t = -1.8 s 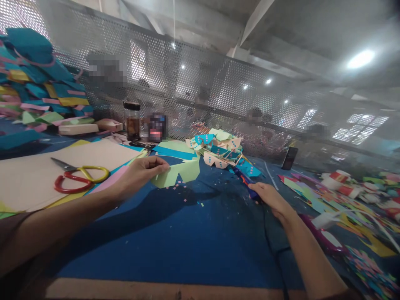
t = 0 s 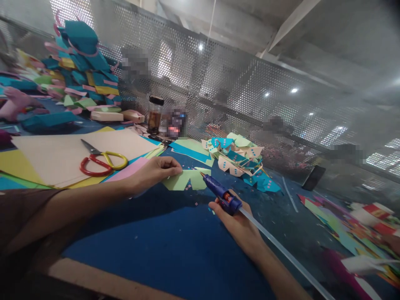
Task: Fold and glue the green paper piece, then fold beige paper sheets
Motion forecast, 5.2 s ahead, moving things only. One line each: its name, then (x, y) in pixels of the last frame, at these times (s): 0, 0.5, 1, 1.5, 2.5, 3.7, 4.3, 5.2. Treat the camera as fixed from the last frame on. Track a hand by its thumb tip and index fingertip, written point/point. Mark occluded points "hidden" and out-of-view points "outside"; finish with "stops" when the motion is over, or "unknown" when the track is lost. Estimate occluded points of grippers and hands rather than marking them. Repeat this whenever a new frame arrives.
notched green paper piece: (188, 178) (188, 177) (188, 177) (188, 177) (188, 176) (179, 158) (179, 158) (181, 165)
blue hot glue gun: (222, 194) (221, 195) (221, 195) (222, 195) (227, 190) (201, 191) (200, 190) (225, 185)
left hand: (185, 171)/(181, 174) (185, 171)/(181, 174) (184, 171)/(181, 174) (185, 171)/(182, 174) (185, 170)/(181, 174) (173, 152)/(171, 155) (173, 152)/(170, 155) (176, 158)/(173, 162)
right hand: (212, 203)/(216, 205) (212, 203)/(221, 210) (212, 204)/(223, 211) (213, 203)/(224, 211) (213, 200)/(217, 204) (193, 205)/(200, 209) (192, 205)/(199, 209) (208, 198)/(214, 202)

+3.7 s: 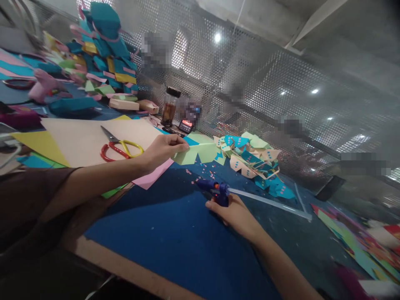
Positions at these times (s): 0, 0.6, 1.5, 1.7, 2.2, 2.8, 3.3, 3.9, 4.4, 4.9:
notched green paper piece: (196, 153) (196, 154) (198, 160) (199, 164) stops
blue hot glue gun: (216, 189) (215, 188) (244, 187) (244, 188) (235, 190) stops
left hand: (192, 147)/(188, 149) (191, 147)/(188, 149) (193, 153)/(189, 156) (194, 156)/(191, 159) (197, 159)/(192, 162) (197, 160)/(192, 163) (198, 161)/(193, 163) (198, 160)/(193, 163) (197, 157)/(192, 161) (197, 157)/(193, 161)
right hand: (207, 203)/(213, 207) (206, 202)/(212, 207) (225, 198)/(228, 203) (228, 198)/(231, 202) (226, 199)/(231, 203) (226, 198)/(231, 203) (225, 199)/(233, 205) (226, 197)/(231, 202) (226, 199)/(233, 207) (224, 200)/(236, 208)

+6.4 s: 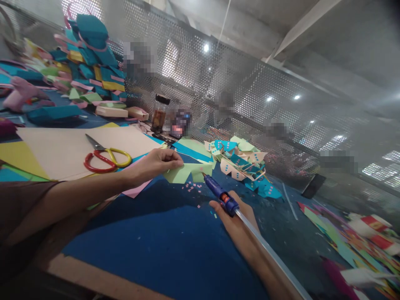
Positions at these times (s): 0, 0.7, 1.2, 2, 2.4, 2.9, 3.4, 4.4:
notched green paper piece: (189, 171) (189, 171) (184, 161) (181, 164) (181, 164) (180, 163) (180, 164) (175, 178)
blue hot glue gun: (221, 195) (229, 192) (226, 190) (213, 195) (211, 194) (217, 193) (223, 197) (211, 214)
left hand: (185, 163)/(181, 167) (186, 163)/(181, 167) (179, 155)/(175, 158) (176, 159)/(172, 161) (176, 159)/(173, 161) (175, 158)/(172, 160) (176, 157)/(173, 161) (174, 166)/(171, 168)
right hand: (213, 202)/(226, 212) (214, 200)/(222, 210) (212, 199)/(217, 207) (206, 206)/(212, 215) (204, 204)/(210, 213) (208, 203)/(212, 212) (210, 206)/(218, 211) (218, 222)/(213, 217)

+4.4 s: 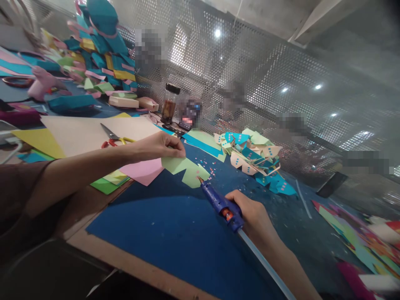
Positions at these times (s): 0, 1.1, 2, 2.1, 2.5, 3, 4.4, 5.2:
right hand: (230, 214)/(224, 209) (226, 213)/(221, 210) (228, 213)/(223, 207) (228, 212)/(223, 206) (223, 214)/(221, 208) (223, 212)/(220, 207) stops

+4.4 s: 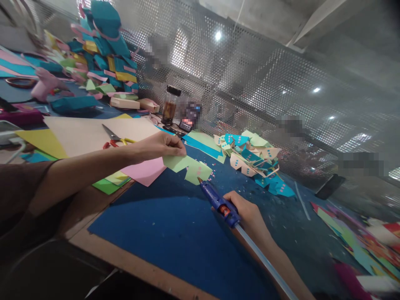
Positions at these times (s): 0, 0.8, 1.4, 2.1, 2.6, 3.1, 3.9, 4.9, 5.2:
notched green paper piece: (188, 167) (188, 167) (188, 167) (188, 167) (188, 166) (188, 162) (187, 151) stops
blue hot glue gun: (221, 204) (220, 203) (220, 202) (219, 203) (222, 202) (235, 193) (231, 188) (234, 190) (233, 191)
left hand: (188, 154)/(184, 157) (188, 154)/(184, 157) (188, 154)/(184, 157) (187, 154)/(184, 157) (186, 154)/(183, 156) (187, 152)/(183, 154) (184, 143)/(179, 146) stops
right hand: (222, 213)/(221, 208) (222, 211)/(224, 209) (227, 212)/(227, 211) (228, 213)/(227, 211) (224, 210)/(226, 210) (220, 201)/(224, 205) (222, 196)/(223, 202) (226, 199)/(231, 204) (227, 202)/(233, 210)

